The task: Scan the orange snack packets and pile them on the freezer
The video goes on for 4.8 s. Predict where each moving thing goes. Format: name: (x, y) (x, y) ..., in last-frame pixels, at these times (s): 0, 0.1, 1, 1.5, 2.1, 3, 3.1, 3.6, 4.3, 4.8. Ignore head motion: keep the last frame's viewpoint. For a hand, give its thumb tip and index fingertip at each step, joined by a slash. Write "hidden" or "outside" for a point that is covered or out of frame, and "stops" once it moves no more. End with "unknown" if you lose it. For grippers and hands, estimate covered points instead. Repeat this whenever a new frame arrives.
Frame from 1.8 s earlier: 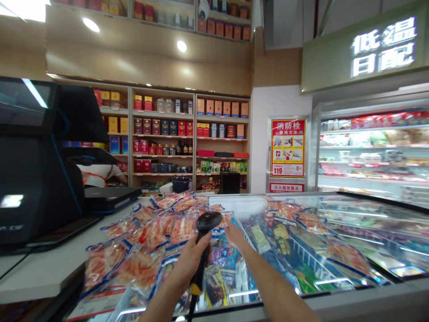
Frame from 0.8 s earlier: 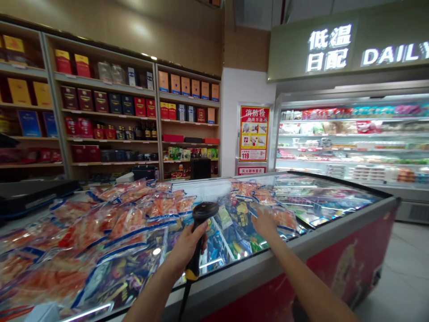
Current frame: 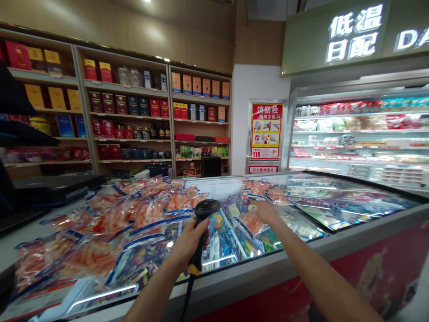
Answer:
black and yellow barcode scanner: (202, 227) (198, 228) (190, 228) (184, 224) (195, 219) (146, 229) (149, 228) (180, 215) (186, 214) (180, 221)
orange snack packet: (253, 221) (251, 222) (225, 199) (224, 199) (220, 201) (184, 201) (183, 199) (187, 192) hidden hidden
orange snack packet: hidden hidden hidden hidden hidden hidden hidden (246, 192) (242, 195) (228, 192)
left hand: (209, 219)/(209, 231) (204, 220)/(204, 232) (198, 218)/(197, 231) (193, 215)/(193, 229) (203, 209)/(205, 227) (157, 217)/(157, 231) (158, 216)/(159, 228) (187, 205)/(188, 220) (193, 205)/(193, 220) (188, 211)/(188, 226)
right hand: (256, 210)/(251, 203) (250, 214)/(245, 207) (234, 202)/(235, 203) (232, 203)/(234, 203) (229, 204)/(230, 204) (200, 203)/(204, 206) (199, 201)/(202, 204) (242, 194)/(244, 191) (246, 205)/(245, 207) (237, 202)/(235, 203)

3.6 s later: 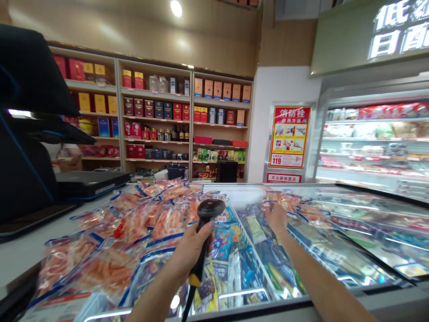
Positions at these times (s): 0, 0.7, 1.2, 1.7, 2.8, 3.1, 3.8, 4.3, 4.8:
black and yellow barcode scanner: (204, 232) (212, 232) (207, 243) (211, 253) (189, 248) (207, 245) (233, 240) (213, 249) (191, 258)
orange snack packet: (273, 206) (269, 209) (255, 205) (254, 204) (218, 212) (221, 210) hidden hidden hidden
orange snack packet: hidden hidden hidden hidden hidden (312, 212) (285, 210) (260, 209) (205, 205)
left hand: (213, 221)/(213, 239) (221, 222)/(220, 240) (217, 231)/(216, 250) (220, 240)/(217, 258) (199, 236)/(198, 252) (217, 233)/(215, 251) (243, 230)/(241, 243) (222, 236)/(222, 256) (200, 244)/(200, 267)
right hand: (269, 207)/(270, 205) (274, 222)/(272, 223) (263, 217)/(260, 218) (264, 217)/(262, 216) (230, 217)/(226, 218) (257, 212)/(254, 213) unknown

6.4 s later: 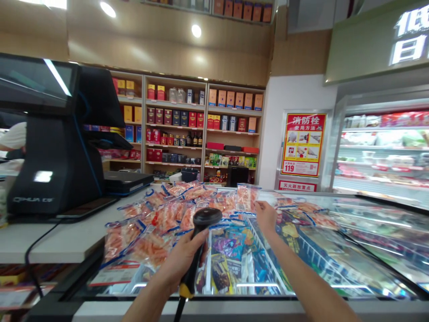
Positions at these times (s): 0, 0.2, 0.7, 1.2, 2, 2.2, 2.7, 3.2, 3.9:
black and yellow barcode scanner: (200, 240) (189, 236) (213, 222) (238, 213) (250, 224) (248, 231) (250, 239) (243, 235) (233, 226)
orange snack packet: (247, 198) (231, 192) (220, 194) (220, 194) (220, 194) (220, 194) (220, 194) (220, 194) hidden
orange snack packet: hidden hidden (303, 202) (305, 201) (285, 214) (285, 220) (286, 206) (278, 206) (244, 203)
left hand: (208, 229)/(207, 246) (198, 225)/(196, 239) (220, 213)/(218, 227) (244, 208)/(242, 221) (258, 217)/(256, 232) (255, 221)/(253, 233) (258, 230)/(254, 241) (252, 224)/(249, 238) (240, 216)/(238, 232)
right hand: (257, 202)/(255, 203) (241, 193)/(240, 194) (251, 193)/(249, 191) (295, 206)/(293, 200) (288, 220)/(291, 223) (284, 223)/(290, 227) (288, 214)/(289, 215) (280, 214)/(281, 216) (246, 209)/(244, 206)

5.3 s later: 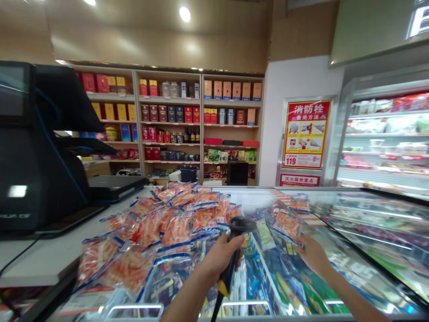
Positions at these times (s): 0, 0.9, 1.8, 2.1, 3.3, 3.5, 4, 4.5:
black and yellow barcode scanner: (234, 245) (222, 252) (222, 242) (235, 233) (227, 248) (232, 250) (234, 253) (209, 253)
orange snack packet: (287, 224) (270, 217) (250, 216) stops
orange snack packet: hidden (297, 204) (297, 204) (296, 200) (295, 223) (295, 228) (273, 224) (255, 238)
left hand: (243, 236)/(241, 247) (230, 243)/(228, 257) (231, 233)/(228, 249) (242, 227)/(241, 242) (236, 237)/(233, 251) (240, 239)/(237, 253) (244, 240)/(244, 258) (218, 240)/(216, 254)
right hand: (301, 245)/(295, 242) (279, 228)/(278, 228) (256, 223)/(253, 224) (295, 212)/(294, 210) unknown

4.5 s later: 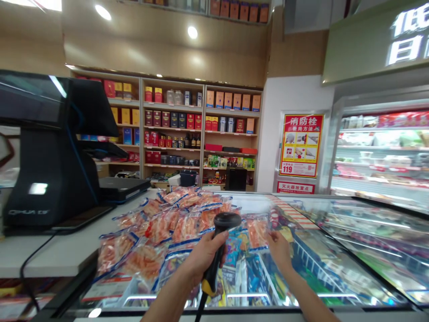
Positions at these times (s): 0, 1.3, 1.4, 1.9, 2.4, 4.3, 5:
black and yellow barcode scanner: (221, 243) (201, 254) (199, 254) (203, 252) (202, 257) (221, 246) (213, 250)
orange snack packet: (257, 233) (241, 224) (243, 222) (245, 223) hidden (246, 225) (247, 231)
left hand: (228, 232)/(226, 245) (207, 248)/(206, 255) (207, 250)/(205, 258) (208, 247)/(210, 257) (207, 250)/(208, 260) (225, 237)/(226, 254) (218, 240)/(218, 256)
right hand: (268, 233)/(269, 237) (239, 236)/(238, 233) (245, 232)/(244, 230) (247, 222)/(250, 231) unknown

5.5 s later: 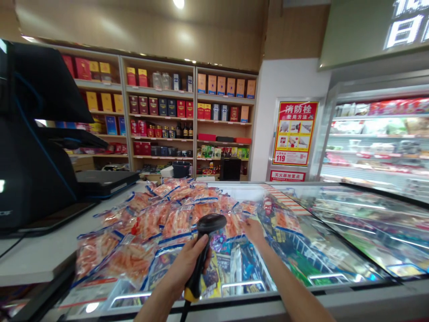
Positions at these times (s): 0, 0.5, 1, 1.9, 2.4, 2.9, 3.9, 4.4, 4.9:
black and yellow barcode scanner: (204, 246) (208, 241) (214, 236) (216, 218) (203, 230) (203, 236) (218, 245) (210, 240) (194, 240)
orange snack packet: (248, 207) (248, 207) (248, 207) (248, 207) (248, 207) (249, 207) (252, 206) (226, 203) (226, 203)
orange snack packet: (234, 224) (239, 221) (246, 218) (226, 202) (226, 202) (226, 202) (226, 202) hidden hidden
orange snack packet: (288, 221) (288, 221) (288, 221) (288, 221) (287, 208) (292, 208) (292, 208) (274, 202) (274, 204)
left hand: (208, 235)/(210, 252) (212, 230)/(215, 246) (218, 227)/(221, 242) (219, 210)/(221, 222) (209, 222)/(211, 236) (208, 227)/(210, 242) (222, 235)/(224, 249) (216, 232)/(216, 247) (199, 231)/(201, 246)
right hand: (242, 221)/(243, 226) (248, 219)/(247, 219) (256, 218)/(254, 217) (286, 208)/(290, 207) (276, 221)/(275, 215) unknown

